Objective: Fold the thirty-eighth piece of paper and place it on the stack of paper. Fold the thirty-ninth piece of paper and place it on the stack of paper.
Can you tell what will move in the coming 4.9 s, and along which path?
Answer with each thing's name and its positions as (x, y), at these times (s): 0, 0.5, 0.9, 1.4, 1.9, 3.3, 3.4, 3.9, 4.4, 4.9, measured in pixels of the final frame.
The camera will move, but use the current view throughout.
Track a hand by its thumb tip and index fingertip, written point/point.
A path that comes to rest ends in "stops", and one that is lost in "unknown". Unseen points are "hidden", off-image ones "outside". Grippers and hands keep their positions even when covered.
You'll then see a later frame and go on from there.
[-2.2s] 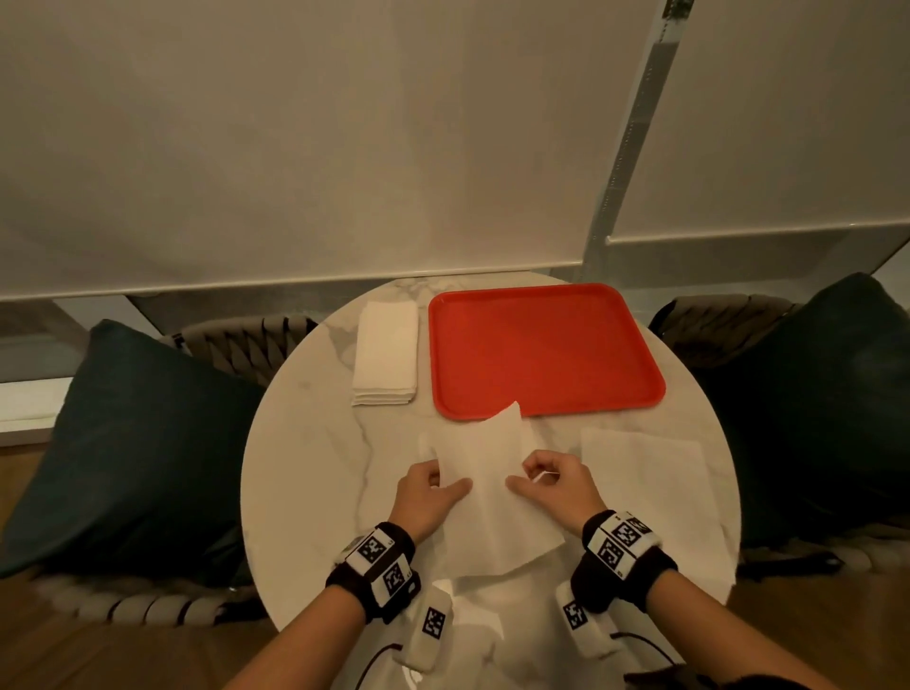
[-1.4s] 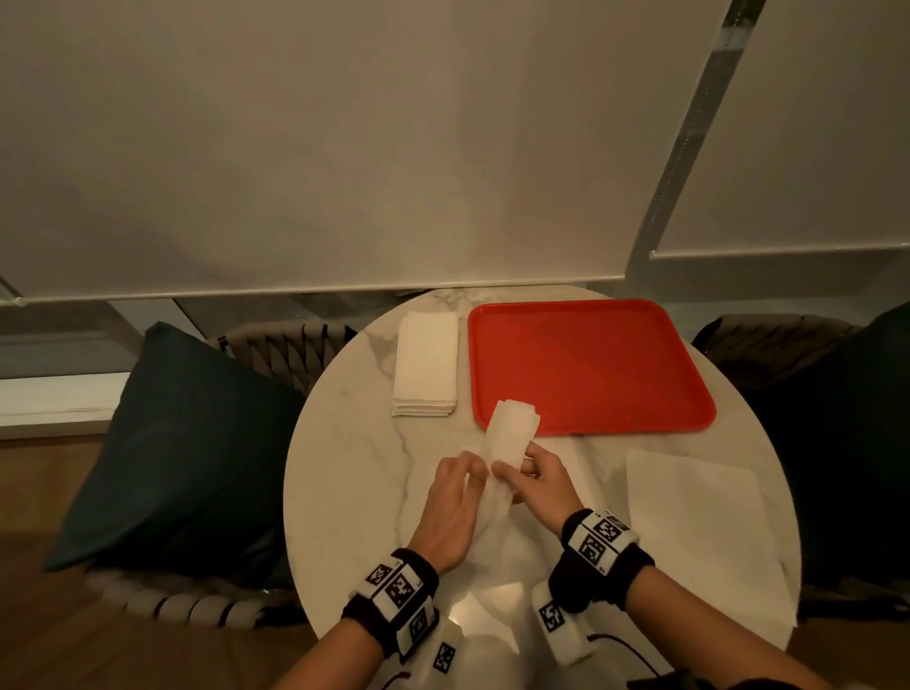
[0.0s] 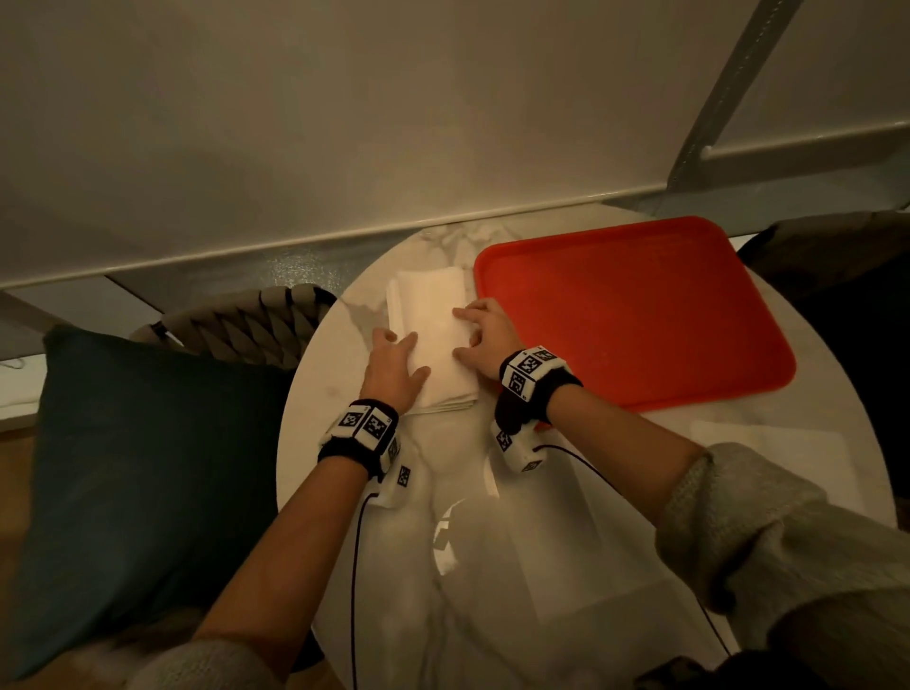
white paper napkin: (576, 534) (576, 534) (595, 521) (742, 523) (662, 551) (555, 471) (542, 462) (471, 400) (439, 335) (433, 333)
left hand: (427, 371)/(413, 336) (568, 496)/(570, 459) (670, 565)/(636, 490) (672, 510)/(671, 498) (565, 540)/(584, 502) (576, 487)/(546, 437) (544, 476)/(521, 434) (438, 405)/(432, 371) (411, 353)/(418, 306) (410, 347)/(408, 310)
right hand: (455, 355)/(457, 316) (675, 460)/(669, 444) (725, 552)/(714, 509) (729, 541)/(728, 518) (696, 510)/(677, 500) (544, 433)/(545, 419) (538, 429)/(537, 402) (472, 372)/(484, 339) (456, 343)/(450, 296) (449, 350)/(453, 305)

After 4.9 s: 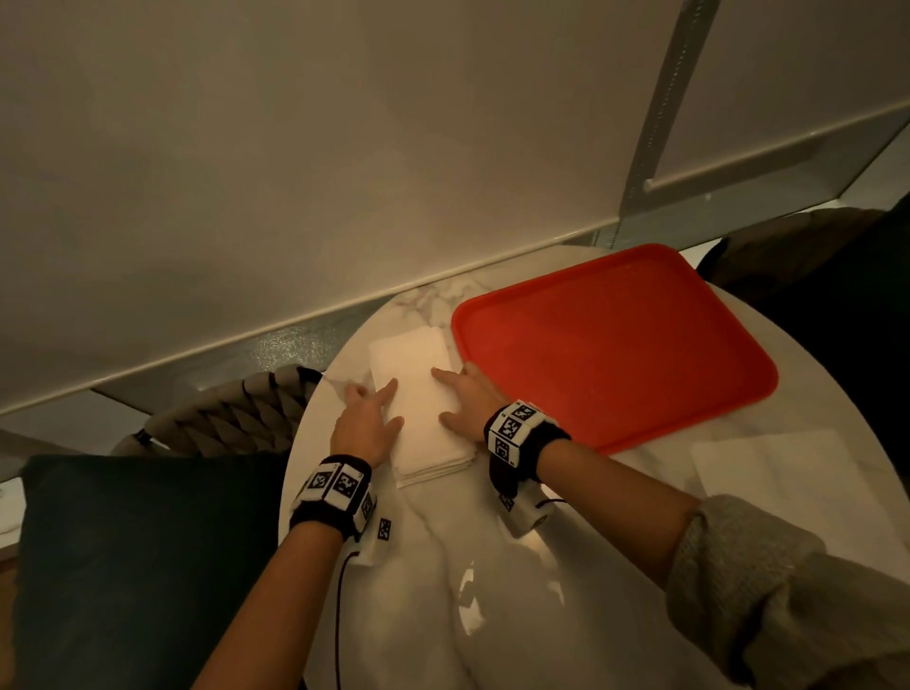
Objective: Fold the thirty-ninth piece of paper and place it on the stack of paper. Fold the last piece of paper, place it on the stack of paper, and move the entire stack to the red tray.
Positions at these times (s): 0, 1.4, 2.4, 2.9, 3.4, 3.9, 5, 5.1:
white paper napkin: (796, 495) (752, 491) (540, 539) (519, 518) (462, 466) (424, 390) hidden hidden
left hand: (400, 417)/(393, 380) (859, 517)/(794, 508) (497, 583)/(502, 569) (555, 529)/(550, 536) (434, 475)/(400, 452) (395, 393)/(381, 371) (411, 401)/(375, 413) (415, 404)/(395, 414)
right hand: (440, 414)/(436, 367) (866, 564)/(908, 578) (605, 538)/(592, 515) (530, 472)/(504, 487) (468, 457)/(465, 428) (438, 376)/(430, 333) (438, 401)/(452, 365) (437, 403)/(451, 366)

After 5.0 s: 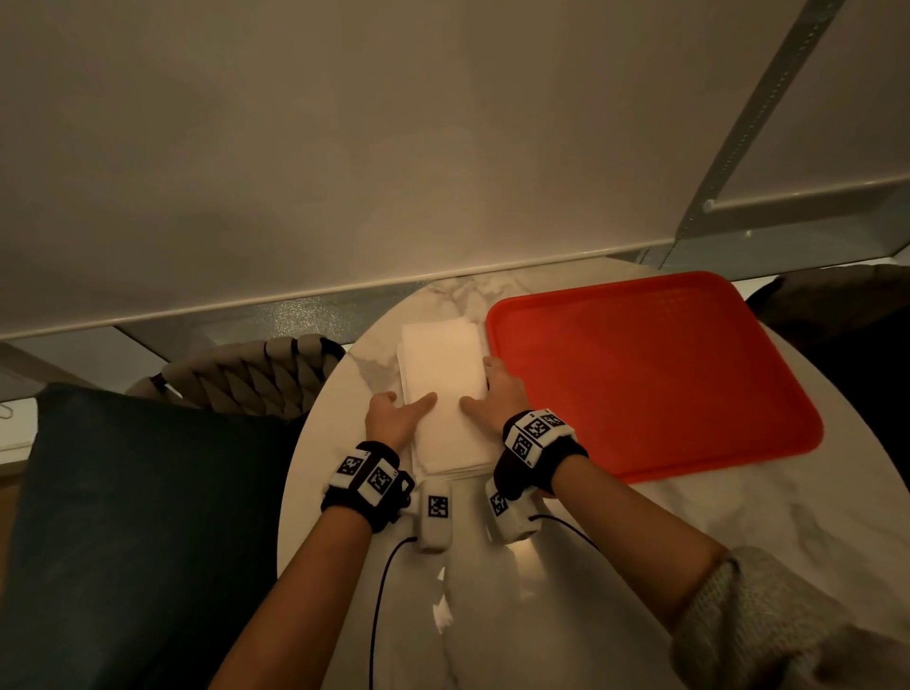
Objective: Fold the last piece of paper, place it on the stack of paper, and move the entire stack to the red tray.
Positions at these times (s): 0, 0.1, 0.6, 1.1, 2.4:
stack of folded white napkins: (445, 397) (445, 397) (434, 402) (431, 404) (561, 383)
left hand: (435, 392)/(394, 397) (438, 396)/(415, 403) (439, 401)/(423, 400) (429, 403)/(411, 393) (536, 389)/(525, 341)
right hand: (463, 397)/(482, 362) (461, 398)/(480, 363) (449, 398)/(468, 369) (446, 393)/(460, 383) (577, 363)/(598, 335)

